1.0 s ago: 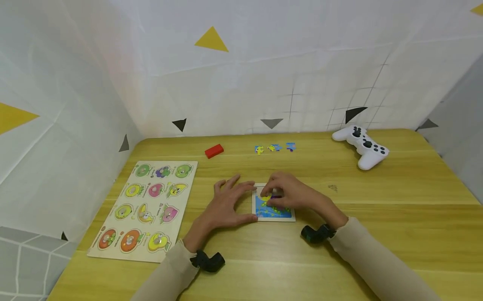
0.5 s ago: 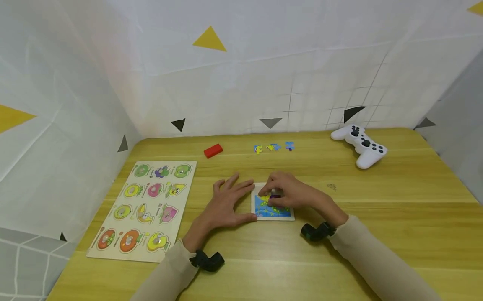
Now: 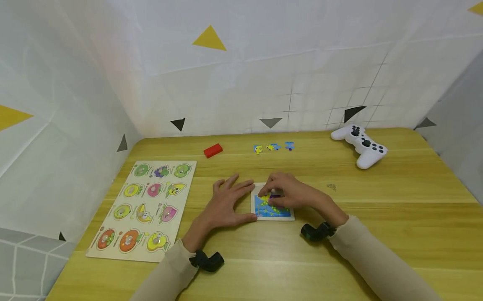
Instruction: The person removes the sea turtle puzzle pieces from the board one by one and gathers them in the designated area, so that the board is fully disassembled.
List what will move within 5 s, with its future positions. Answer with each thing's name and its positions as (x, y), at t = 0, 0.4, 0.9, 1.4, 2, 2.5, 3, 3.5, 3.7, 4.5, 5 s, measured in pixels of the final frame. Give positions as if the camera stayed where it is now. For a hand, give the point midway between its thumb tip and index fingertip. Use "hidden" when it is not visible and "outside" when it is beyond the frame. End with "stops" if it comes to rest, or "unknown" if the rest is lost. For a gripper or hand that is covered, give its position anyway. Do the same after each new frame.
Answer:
blue and yellow puzzle piece: (260, 201) (261, 201) (261, 200) (260, 199) (260, 200) (260, 200) (261, 198) (260, 196) (262, 194) (265, 175) (262, 170)
right hand: (269, 200) (269, 201) (268, 201) (268, 201) (266, 203) (266, 203) (266, 200) (265, 197) (267, 194) (270, 177) (268, 170)

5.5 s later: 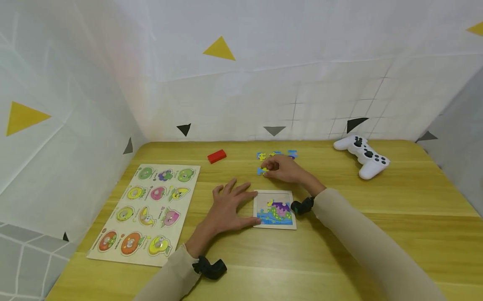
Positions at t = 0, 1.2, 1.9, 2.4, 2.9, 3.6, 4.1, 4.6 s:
right hand: (268, 171) (268, 168) (270, 166) (277, 175) (282, 189) (280, 198) (279, 205) (277, 205)

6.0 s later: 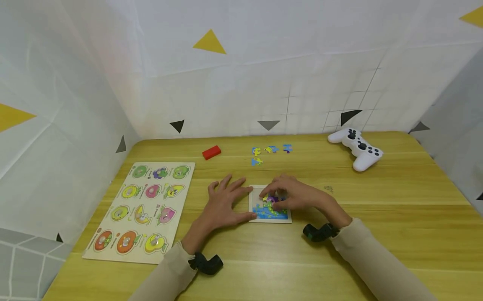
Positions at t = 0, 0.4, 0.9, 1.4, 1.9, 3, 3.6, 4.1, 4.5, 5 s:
yellow, green and purple puzzle piece: (270, 201) (270, 201) (270, 200) (270, 200) (270, 199) (272, 182) (275, 173) (274, 169) (274, 166) (272, 163)
right hand: (271, 203) (271, 204) (271, 203) (272, 203) (271, 201) (276, 182) (280, 173) (278, 169) (278, 166) (276, 164)

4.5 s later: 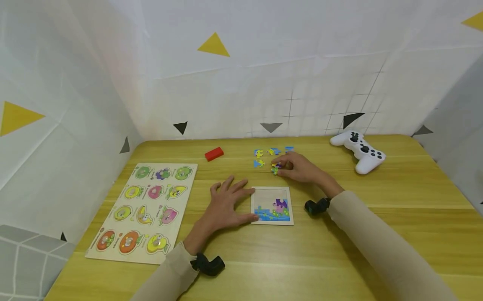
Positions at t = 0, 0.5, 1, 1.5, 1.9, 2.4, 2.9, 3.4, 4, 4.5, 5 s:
right hand: (280, 168) (279, 166) (278, 164) (279, 163) (278, 163) (278, 163) (279, 161) (281, 162) (282, 173) (280, 186) (283, 196)

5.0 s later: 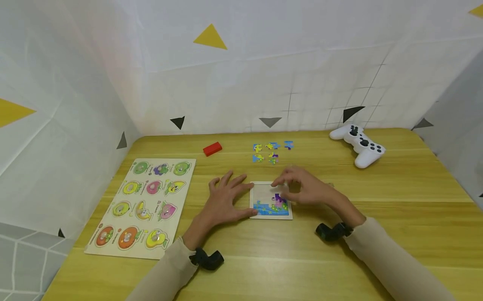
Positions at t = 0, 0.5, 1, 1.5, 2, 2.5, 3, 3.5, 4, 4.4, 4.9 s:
purple and pink puzzle piece: (281, 198) (281, 198) (280, 198) (281, 199) (280, 199) (281, 198) (281, 198) (281, 197) (281, 193) (282, 190) (283, 185)
right hand: (282, 192) (282, 198) (282, 201) (283, 202) (283, 202) (283, 201) (283, 200) (283, 199) (283, 195) (285, 191) (286, 186)

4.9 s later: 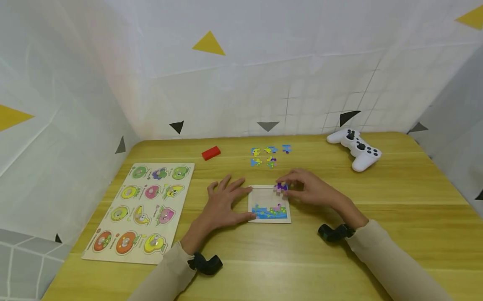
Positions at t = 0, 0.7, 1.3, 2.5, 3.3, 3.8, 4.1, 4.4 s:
purple and pink puzzle piece: (281, 188) (287, 178) (288, 172) (287, 161) (287, 160) (286, 160) (286, 160) hidden
right hand: (284, 189) (291, 179) (292, 173) (290, 161) (290, 161) (292, 159) (291, 163) (284, 171)

